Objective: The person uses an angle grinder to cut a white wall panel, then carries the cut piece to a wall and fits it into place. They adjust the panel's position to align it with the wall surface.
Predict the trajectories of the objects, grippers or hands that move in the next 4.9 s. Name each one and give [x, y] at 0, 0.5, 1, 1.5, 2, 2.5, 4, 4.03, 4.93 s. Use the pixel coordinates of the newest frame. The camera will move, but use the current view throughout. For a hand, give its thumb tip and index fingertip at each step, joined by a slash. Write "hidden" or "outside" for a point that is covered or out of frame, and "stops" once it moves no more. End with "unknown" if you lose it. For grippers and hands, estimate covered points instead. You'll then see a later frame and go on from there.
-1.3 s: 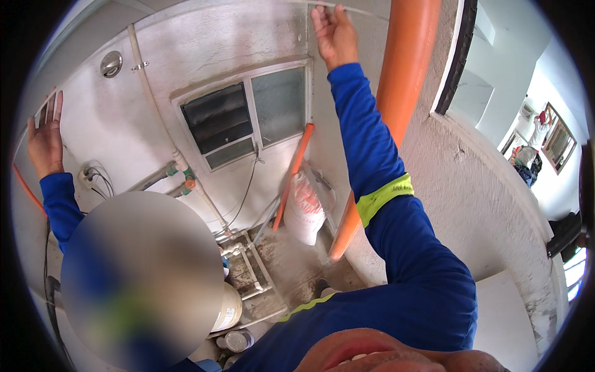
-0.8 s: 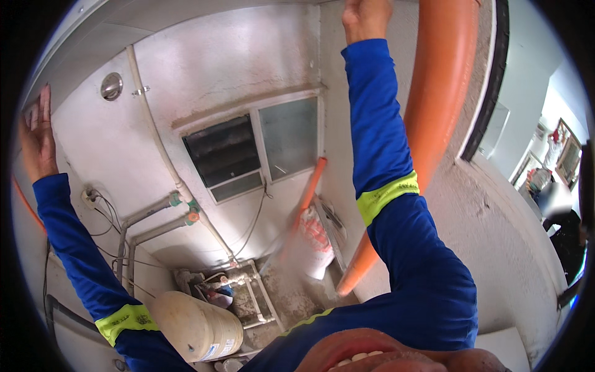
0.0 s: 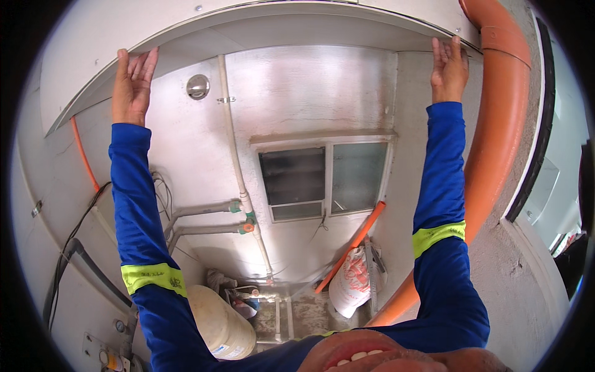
long white cut panel: [265, 33] [244, 33] [234, 39] [227, 47] [261, 30] [229, 40] [201, 47] [203, 47] [235, 34]
left hand: [125, 52]/[134, 53] [124, 48]/[141, 46] [90, 76]/[101, 71] [82, 92]/[87, 91] [77, 99]/[79, 91] [76, 102]/[72, 99] [60, 116]/[64, 114] [61, 115]/[65, 112] [66, 108]/[68, 105]
right hand: [452, 39]/[460, 45] [449, 46]/[452, 40] [432, 39]/[430, 32] [404, 42]/[404, 36] [392, 12]/[410, 31] [398, 18]/[411, 21] [415, 24]/[419, 22] [414, 24]/[418, 22] [400, 16]/[411, 25]

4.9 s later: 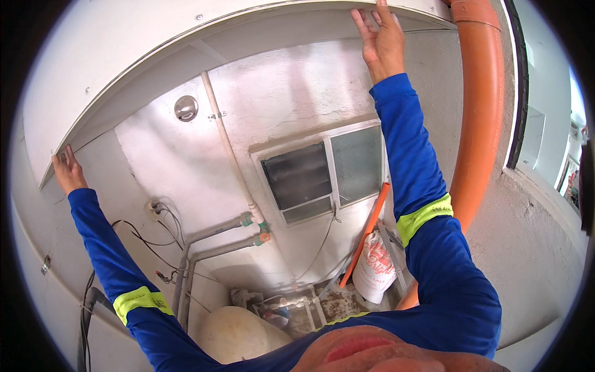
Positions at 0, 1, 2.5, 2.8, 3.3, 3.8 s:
long white cut panel: [225, 45] [243, 38] [272, 32] [273, 31] [268, 33] [231, 45]
left hand: [56, 153]/[57, 150] [97, 97]/[84, 121] [85, 105]/[85, 107] [84, 105]/[84, 108] [87, 107]/[86, 108] [96, 97]/[83, 123]
right hand: [379, 4]/[385, 10] [369, 3]/[377, 12] [374, 8]/[405, 16] [368, 6]/[405, 17] [370, 6]/[403, 16] [346, 11]/[409, 16]

